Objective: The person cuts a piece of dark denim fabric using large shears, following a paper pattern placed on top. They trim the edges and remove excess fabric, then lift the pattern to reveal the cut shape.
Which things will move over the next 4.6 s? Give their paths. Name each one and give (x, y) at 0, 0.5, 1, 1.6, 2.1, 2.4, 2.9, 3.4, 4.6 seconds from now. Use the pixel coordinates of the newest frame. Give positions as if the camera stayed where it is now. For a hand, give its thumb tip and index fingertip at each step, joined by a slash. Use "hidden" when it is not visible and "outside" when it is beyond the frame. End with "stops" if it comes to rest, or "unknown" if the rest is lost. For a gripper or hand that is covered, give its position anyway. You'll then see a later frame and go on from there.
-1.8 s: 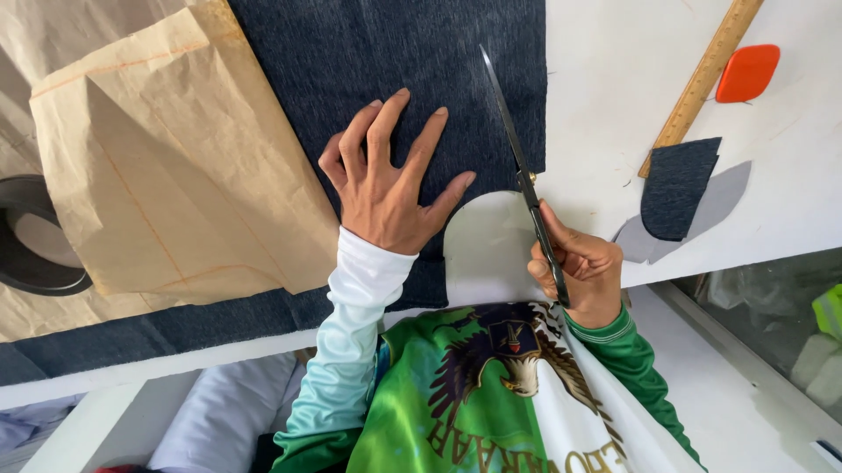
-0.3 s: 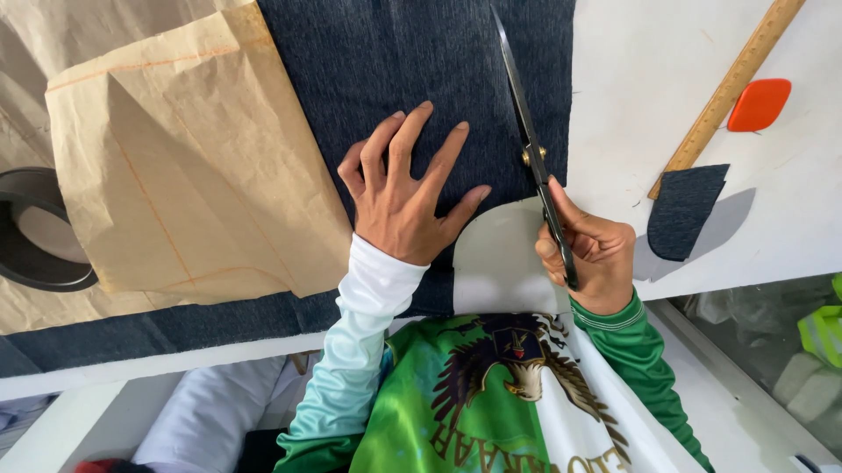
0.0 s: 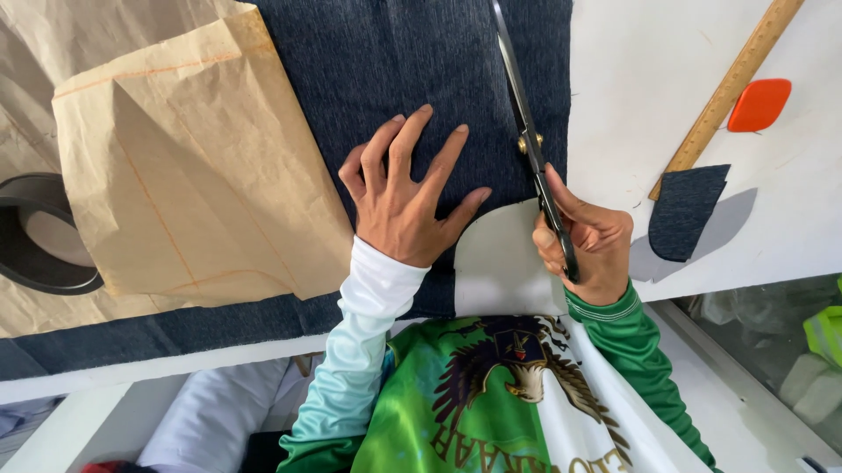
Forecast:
large black shears: (530, 143) (529, 140) (529, 139) (603, 227) (683, 180) (774, 18) outside outside outside
left hand: (490, 183)/(463, 134) (491, 184)/(463, 134) (489, 184)/(463, 135) (485, 229)/(457, 181) (493, 150)/(469, 105) (528, 117)/(485, 58) (535, 120)/(497, 59) stops
right hand: (568, 228)/(551, 172) (533, 237)/(549, 170) (532, 238)/(549, 169) (612, 309)/(626, 249) (741, 268)/(716, 200) outside/(826, 19) outside outside outside

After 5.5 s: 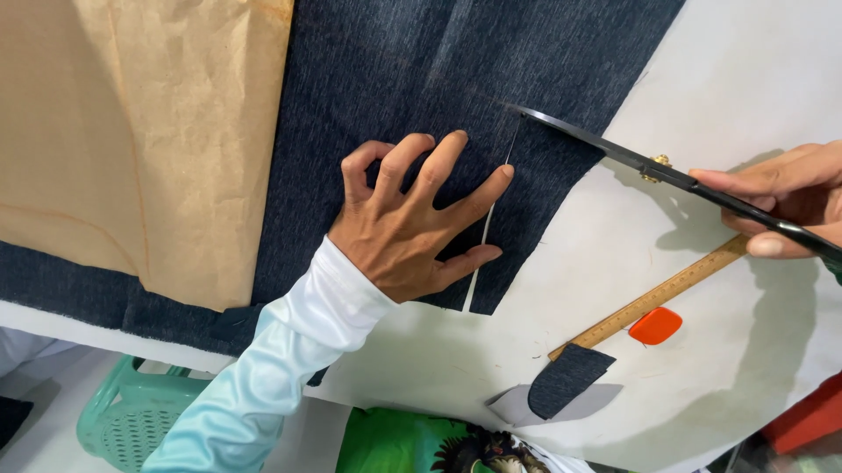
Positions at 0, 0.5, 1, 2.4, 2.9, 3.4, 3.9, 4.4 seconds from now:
large black shears: (657, 169) (636, 161) (621, 152) (711, 239) (723, 354) (646, 371) (526, 359) (514, 344)
brown paper pattern: (129, 147) (129, 147) (129, 147) (129, 147) (129, 147) (129, 147) (129, 147) outside
narrow tapered denim strip: (530, 215) (530, 215) (530, 215) (532, 208) (603, 265) (591, 283) stops
left hand: (501, 240)/(501, 172) (498, 242)/(499, 173) (497, 243)/(499, 173) (495, 250)/(499, 183) (597, 381)/(591, 327) (231, 265)/(135, 200) outside outside
right hand: (746, 251)/(698, 167) (719, 248)/(679, 160) (708, 241)/(667, 152) (780, 340)/(747, 252) (741, 454)/(731, 369) (642, 464)/(655, 392) (507, 448)/(535, 384) (495, 434)/(523, 372)

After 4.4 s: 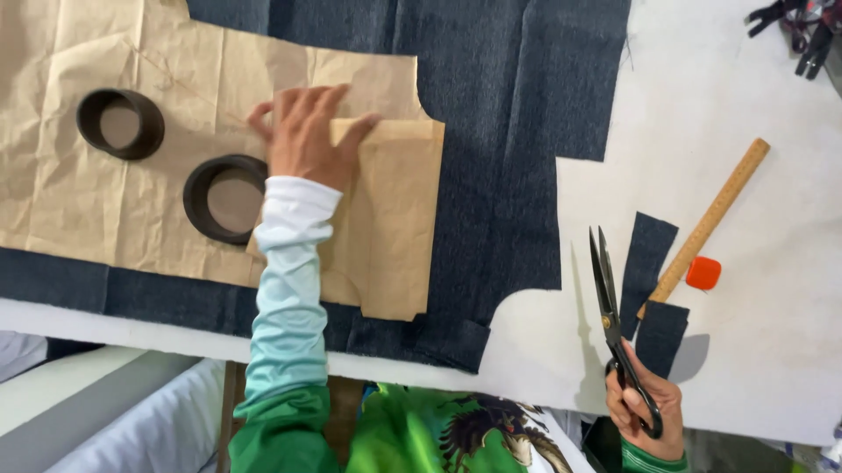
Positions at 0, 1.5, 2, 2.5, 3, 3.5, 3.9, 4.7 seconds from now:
large black shears: (609, 322) (613, 308) (610, 306) (605, 301) (605, 301) (606, 302) (604, 299) (595, 292)
left hand: (379, 118)/(347, 92) (358, 144)/(324, 130) (334, 136)/(314, 116) (280, 128)/(259, 113) (307, 136)/(286, 114) (349, 131)/(332, 112) (342, 132)/(327, 113) (289, 137)/(270, 116)
right hand: (625, 394)/(626, 344) (632, 377)/(628, 326) (629, 375)/(625, 325) (623, 371)/(619, 321) (624, 369)/(619, 320) (626, 371)/(620, 322) (624, 367)/(621, 319) (618, 359)/(613, 309)

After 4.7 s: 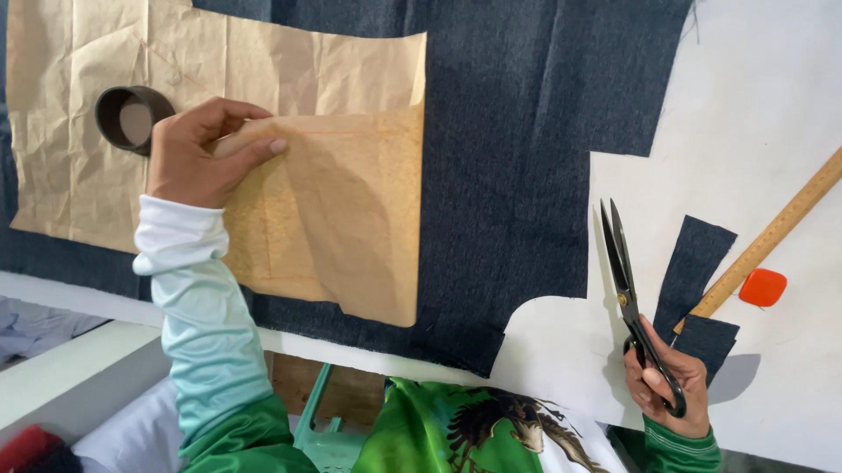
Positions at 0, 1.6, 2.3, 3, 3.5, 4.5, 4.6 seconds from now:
large black shears: (626, 300) (666, 281) (718, 212) (676, 172) (682, 164) (672, 179) (674, 181)
brown paper pattern: (237, 158) (198, 170) (283, 170) stops
left hand: (287, 141)/(267, 119) (153, 170)/(127, 151) (468, 198)/(434, 158) (464, 196)/(412, 152) (467, 201)/(411, 151) stops
right hand: (644, 376)/(645, 319) (688, 361)/(688, 301) (803, 271)/(758, 219) (770, 206)/(711, 165) (784, 196)/(708, 156) (762, 220)/(705, 173) (766, 221)/(708, 175)

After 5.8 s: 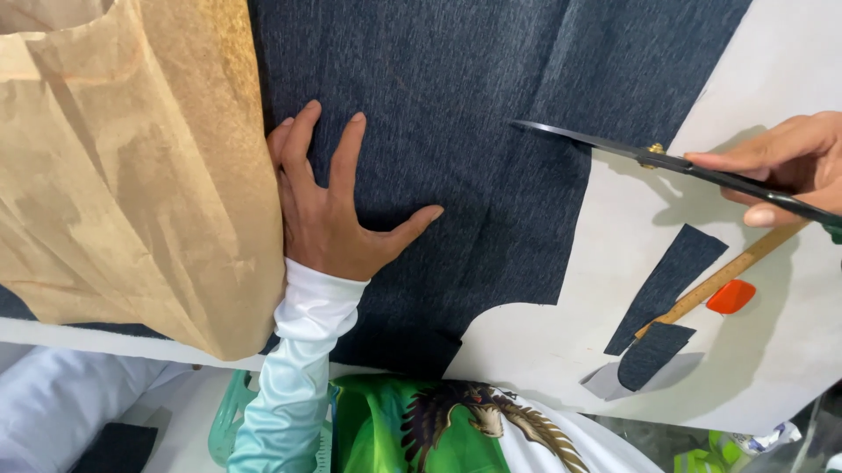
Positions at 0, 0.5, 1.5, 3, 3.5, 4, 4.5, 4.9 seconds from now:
large black shears: (651, 156) (653, 154) (641, 149) (592, 140) (592, 148) (580, 148) (563, 154) (558, 162)
right hand: (743, 226)/(690, 156) (747, 222)/(687, 151) (735, 216)/(681, 146) (677, 209)/(630, 136) (671, 222)/(624, 146) (654, 222)/(614, 146) (630, 233)/(600, 155) (618, 247)/(594, 165)

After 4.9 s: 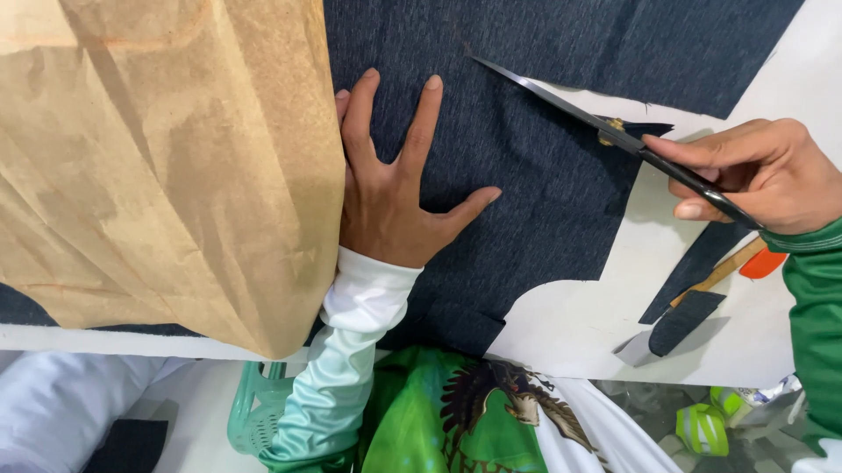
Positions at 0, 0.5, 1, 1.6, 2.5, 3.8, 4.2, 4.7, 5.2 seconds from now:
large black shears: (613, 133) (598, 155) (585, 158) (570, 156) (554, 164) (510, 185) (501, 177) (492, 176) (485, 163)
right hand: (678, 220)/(653, 135) (646, 248)/(638, 170) (624, 249)/(620, 172) (601, 250)/(601, 169) (578, 255)/(581, 180) (506, 279)/(530, 214) (491, 275)/(519, 207) (479, 275)/(508, 206) (475, 268)/(499, 197)

